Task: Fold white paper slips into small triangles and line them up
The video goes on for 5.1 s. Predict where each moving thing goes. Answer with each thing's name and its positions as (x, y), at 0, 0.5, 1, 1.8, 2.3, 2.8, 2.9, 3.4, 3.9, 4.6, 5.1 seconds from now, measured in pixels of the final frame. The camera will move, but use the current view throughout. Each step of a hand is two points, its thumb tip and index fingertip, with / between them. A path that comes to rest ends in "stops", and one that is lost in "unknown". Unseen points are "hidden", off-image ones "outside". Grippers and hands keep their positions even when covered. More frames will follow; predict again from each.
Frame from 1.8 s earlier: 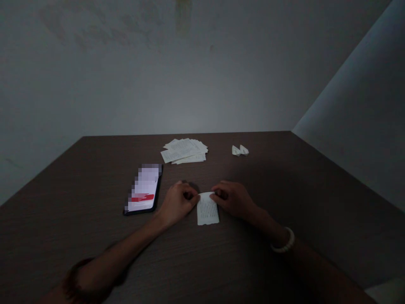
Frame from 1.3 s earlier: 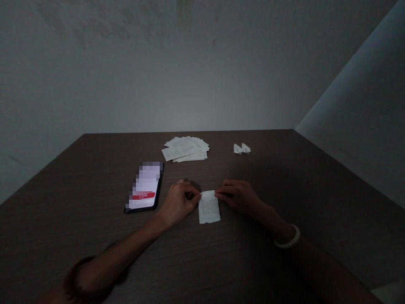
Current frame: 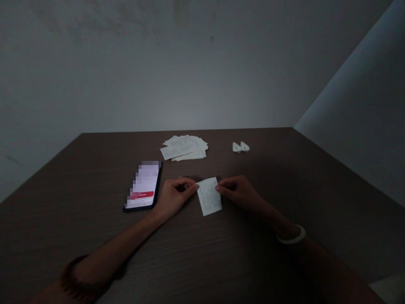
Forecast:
white printed paper slip: (209, 196) (209, 193) (209, 192) (209, 186) (206, 185) (207, 183) (206, 185) (207, 189) (212, 200) stops
left hand: (198, 186)/(198, 188) (203, 191)/(203, 195) (202, 190)/(201, 197) (204, 192)/(203, 200) (202, 192)/(200, 202) (201, 187)/(200, 196) (199, 183)/(198, 187) (198, 182)/(198, 186) (203, 190)/(203, 195) stops

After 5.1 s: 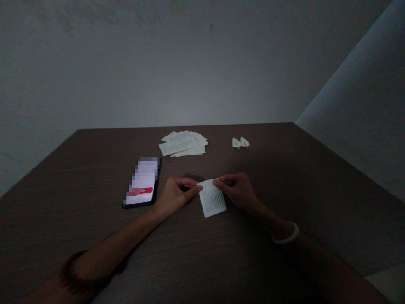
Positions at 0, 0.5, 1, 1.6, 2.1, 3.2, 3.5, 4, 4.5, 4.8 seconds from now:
left hand: (202, 188)/(203, 191) (203, 188)/(203, 191) (202, 187)/(201, 187) (201, 185)/(200, 185) (198, 186)/(200, 191) (198, 190)/(199, 191) (197, 193)/(198, 189) (197, 196)/(199, 189) stops
right hand: (213, 182)/(212, 185) (213, 182)/(211, 183) (213, 181)/(212, 182) (214, 181)/(212, 183) (213, 187)/(213, 189) (215, 191)/(217, 190) (216, 193)/(217, 192) (217, 196)/(214, 189) (220, 195)/(215, 191) (219, 200)/(215, 191)

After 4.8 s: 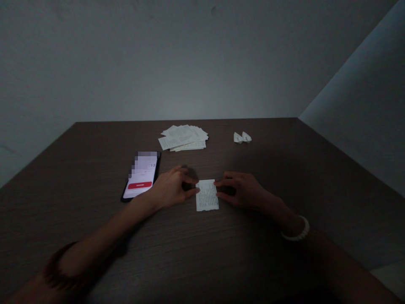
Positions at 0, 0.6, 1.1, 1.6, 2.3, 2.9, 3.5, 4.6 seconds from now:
white printed paper slip: (207, 195) (207, 195) (206, 195) (206, 195) (201, 200) (209, 182) (209, 187) (211, 195)
left hand: (197, 191)/(199, 183) (203, 200)/(198, 183) (198, 209)/(199, 182) (195, 208)/(199, 181) (197, 184)/(197, 186) (199, 193)/(206, 193) (204, 198)/(205, 187) (202, 185)/(203, 179)
right hand: (219, 194)/(214, 185) (219, 201)/(216, 186) (218, 208)/(216, 186) (219, 198)/(213, 179) (214, 189)/(212, 176) (225, 191)/(217, 188) (220, 198)/(215, 188) (218, 185)/(216, 182)

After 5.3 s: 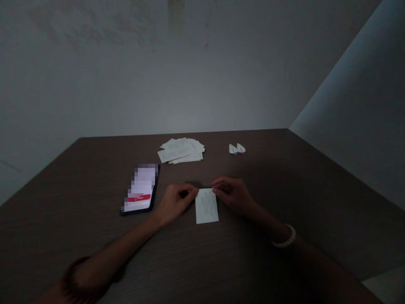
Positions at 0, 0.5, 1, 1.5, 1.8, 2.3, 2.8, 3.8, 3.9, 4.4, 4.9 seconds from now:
left hand: (198, 191)/(198, 198) (196, 193)/(197, 195) (199, 206)/(197, 196) (197, 222)/(199, 195) (197, 222)/(199, 196) (202, 225)/(195, 201) (200, 224)/(206, 199) (200, 217)/(201, 199) stops
right hand: (213, 191)/(212, 188) (212, 194)/(209, 194) (216, 209)/(209, 194) (218, 221)/(209, 195) (218, 220)/(209, 195) (216, 209)/(209, 192) (213, 205)/(213, 191) (214, 208)/(210, 200) (213, 208)/(210, 201) (211, 209)/(210, 205) (211, 203)/(210, 201)

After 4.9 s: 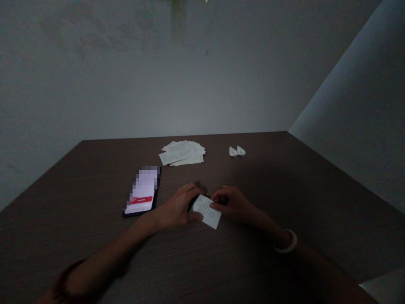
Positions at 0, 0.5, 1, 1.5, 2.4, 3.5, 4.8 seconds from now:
white printed paper slip: (208, 211) (207, 199) (209, 205) (210, 207) (208, 195) (212, 201) (213, 206)
left hand: (201, 219)/(205, 198) (199, 198)/(197, 200) (204, 220)/(210, 201) (204, 210)/(211, 208) (204, 195)/(203, 197) (206, 197)/(206, 200) (208, 200)/(206, 204)
right hand: (212, 206)/(211, 204) (214, 198)/(216, 199) (216, 200)/(216, 200) (216, 202)/(216, 200) (212, 199)/(213, 194) (213, 196)/(213, 194) (214, 194)/(216, 199)

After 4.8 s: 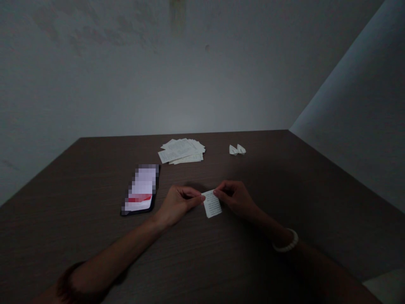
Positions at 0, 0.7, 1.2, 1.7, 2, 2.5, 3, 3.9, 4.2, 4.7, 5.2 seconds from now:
white printed paper slip: (212, 203) (209, 199) (210, 195) (208, 195) (206, 191) (205, 191) (204, 200) stops
left hand: (207, 198)/(205, 202) (203, 194)/(203, 197) (206, 197)/(205, 204) (204, 195)/(201, 205) (203, 193)/(201, 202) (202, 193)/(197, 190) (199, 202)/(203, 205) (205, 211)/(200, 205) (196, 208)/(200, 201) (196, 207)/(201, 195) (196, 208)/(197, 192)
right hand: (213, 192)/(215, 197) (214, 193)/(213, 197) (214, 190)/(213, 195) (213, 195)/(214, 201) (213, 195)/(212, 197) (212, 196)/(213, 187) (212, 201)/(209, 203) (210, 209)/(211, 204) (211, 209)/(210, 204) (216, 211)/(202, 214) (220, 211)/(213, 214)

